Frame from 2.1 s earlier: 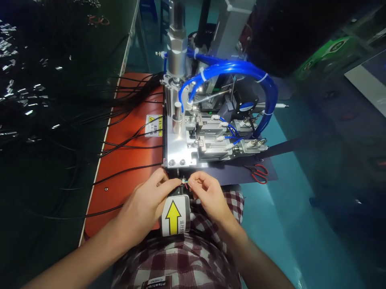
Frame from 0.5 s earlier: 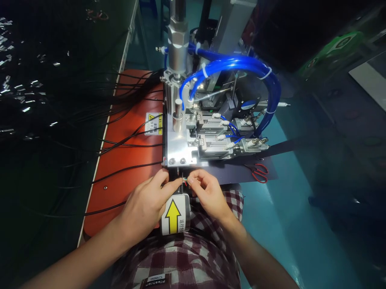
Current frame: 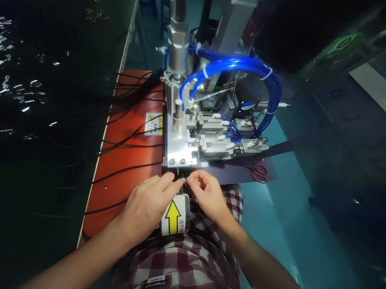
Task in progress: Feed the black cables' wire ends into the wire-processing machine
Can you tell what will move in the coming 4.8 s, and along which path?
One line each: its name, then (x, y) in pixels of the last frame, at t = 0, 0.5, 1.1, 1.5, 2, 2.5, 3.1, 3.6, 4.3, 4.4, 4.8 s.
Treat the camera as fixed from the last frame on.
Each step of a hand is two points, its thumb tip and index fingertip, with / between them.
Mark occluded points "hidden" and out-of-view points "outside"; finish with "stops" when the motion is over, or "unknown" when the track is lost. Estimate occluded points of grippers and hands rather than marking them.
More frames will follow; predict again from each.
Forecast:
black cable with stripped wire ends: (101, 210) (105, 206) (100, 208) (98, 210) (98, 212) (98, 213) (96, 215) (98, 211) (86, 202) (91, 186) (91, 186)
left hand: (168, 190)/(181, 182) (171, 190)/(180, 182) (171, 189)/(180, 183) (167, 189)/(178, 184) (168, 189)/(178, 182) (165, 196)/(178, 182) (167, 192)/(180, 184) (171, 194)/(184, 184) (140, 212)/(147, 189) (139, 209)/(148, 185) (138, 207)/(147, 185)
right hand: (188, 177)/(190, 184) (187, 183)/(188, 188) (190, 176)/(188, 182) (182, 175)/(183, 181) (187, 175)/(190, 183) (186, 175)/(187, 182) (188, 174)/(188, 184) (187, 175)/(188, 183) (185, 178)/(186, 185) (185, 177)/(186, 185) (206, 177)/(200, 186)

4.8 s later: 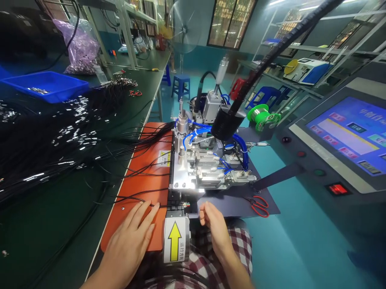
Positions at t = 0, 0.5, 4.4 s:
left hand: (148, 227)/(157, 207) (113, 223)/(118, 219) unknown
right hand: (204, 201)/(200, 210) (207, 214)/(207, 226) unknown

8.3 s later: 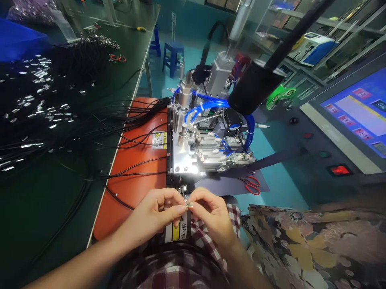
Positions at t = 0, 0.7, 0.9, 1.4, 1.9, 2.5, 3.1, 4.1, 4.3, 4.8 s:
left hand: (191, 205)/(185, 211) (189, 209)/(184, 212) (186, 207)/(183, 212) (189, 203)/(186, 206) (187, 201)/(183, 209) (187, 201)/(184, 209) (190, 203)/(185, 213) (188, 208)/(188, 215) (179, 199)/(185, 199) (174, 192)/(185, 188)
right hand: (189, 203)/(189, 207) (197, 199)/(193, 200) (191, 209)/(189, 210) (186, 208)/(188, 215) (187, 211)/(185, 215) (187, 206)/(187, 210) (189, 206)/(191, 212) (190, 204)/(193, 214) (194, 192)/(196, 199) (189, 184)/(192, 191)

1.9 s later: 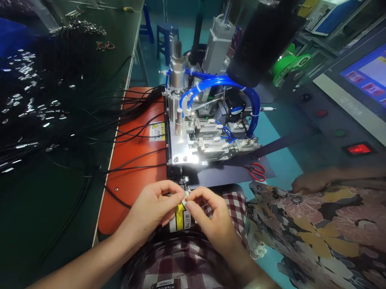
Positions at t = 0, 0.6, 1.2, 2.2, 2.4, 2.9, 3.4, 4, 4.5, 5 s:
black cable with stripped wire ends: (118, 200) (119, 199) (119, 200) (120, 196) (121, 191) (120, 189) stops
left hand: (187, 192)/(184, 200) (187, 192)/(184, 200) (190, 194)/(186, 204) (189, 199)/(189, 206) (179, 190)/(185, 190) (174, 184)/(186, 179) (176, 183)/(186, 178) stops
right hand: (188, 202)/(186, 206) (188, 197)/(188, 201) (190, 196)/(193, 202) (191, 195)/(194, 204) (195, 182)/(198, 190) (190, 174)/(193, 181) (191, 175)/(193, 182) stops

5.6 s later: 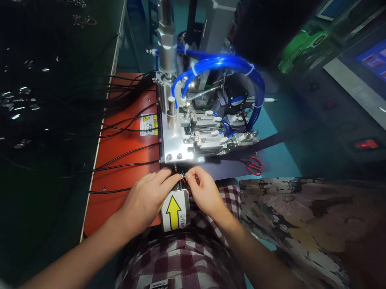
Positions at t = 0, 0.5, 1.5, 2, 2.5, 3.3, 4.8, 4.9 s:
left hand: (170, 185)/(180, 177) (170, 186)/(181, 178) (168, 184)/(181, 177) (171, 183)/(178, 179) (171, 183)/(178, 178) (170, 183)/(177, 178) (163, 188)/(176, 178) (165, 188)/(178, 181)

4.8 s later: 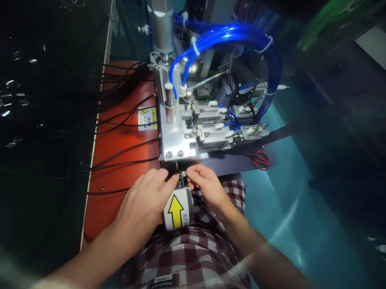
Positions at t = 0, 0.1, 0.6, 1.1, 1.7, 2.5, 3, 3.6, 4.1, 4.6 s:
black cable with stripped wire ends: (106, 193) (104, 194) (105, 193) (100, 198) (98, 191) (104, 173) stops
black cable with stripped wire ends: hidden hidden hidden hidden hidden hidden hidden (37, 203) (55, 219) (107, 199)
left hand: (164, 187)/(177, 176) (165, 187)/(179, 179) (166, 186)/(182, 175) (165, 187)/(176, 176) (142, 204)/(148, 181) unknown
right hand: (186, 169)/(189, 175) (186, 169)/(188, 177) (186, 169)/(189, 176) (185, 169)/(188, 177) (187, 169)/(188, 178) (209, 183)/(210, 195) (209, 186)/(208, 196) (204, 202)/(204, 211) (136, 259)/(130, 219) (205, 204)/(204, 189)

